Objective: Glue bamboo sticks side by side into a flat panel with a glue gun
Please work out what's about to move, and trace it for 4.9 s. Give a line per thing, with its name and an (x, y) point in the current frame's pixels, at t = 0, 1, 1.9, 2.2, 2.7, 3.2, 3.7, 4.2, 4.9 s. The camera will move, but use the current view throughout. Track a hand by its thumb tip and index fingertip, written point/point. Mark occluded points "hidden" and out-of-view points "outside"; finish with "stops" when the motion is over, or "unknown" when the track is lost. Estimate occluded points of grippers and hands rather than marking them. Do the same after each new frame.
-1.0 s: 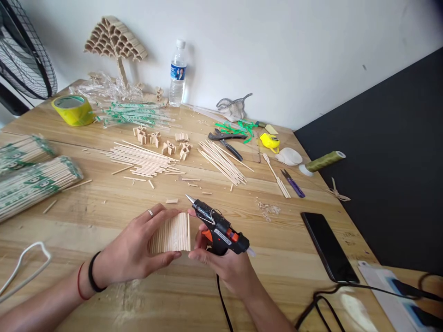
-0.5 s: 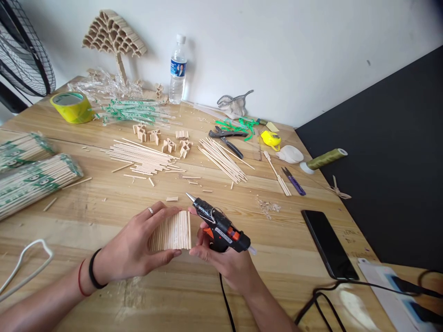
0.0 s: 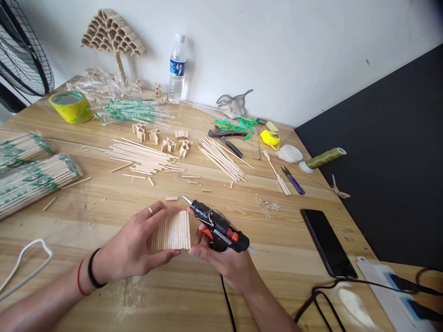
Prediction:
black and orange hot glue gun: (219, 228) (214, 233) (221, 228) (221, 234) (217, 238) (220, 233) (227, 227) (222, 228) (212, 235)
flat panel of glued bamboo sticks: (170, 231) (171, 235) (170, 233) (161, 221) (162, 223) (164, 228) (165, 229) (166, 229) (161, 217)
left hand: (172, 246)/(182, 210) (174, 247)/(182, 214) (173, 246)/(183, 212) (162, 232)/(177, 203) (164, 235)/(176, 203) (165, 239)/(178, 207) (165, 241)/(178, 210) (166, 239)/(179, 208) (165, 228)/(173, 200)
right hand: (186, 252)/(197, 232) (186, 253)/(196, 230) (195, 247)/(200, 223) (215, 248)/(208, 249) (208, 252)/(207, 256) (212, 245)/(209, 250) (219, 237)/(211, 241) (214, 237)/(209, 243) (204, 244)/(207, 254)

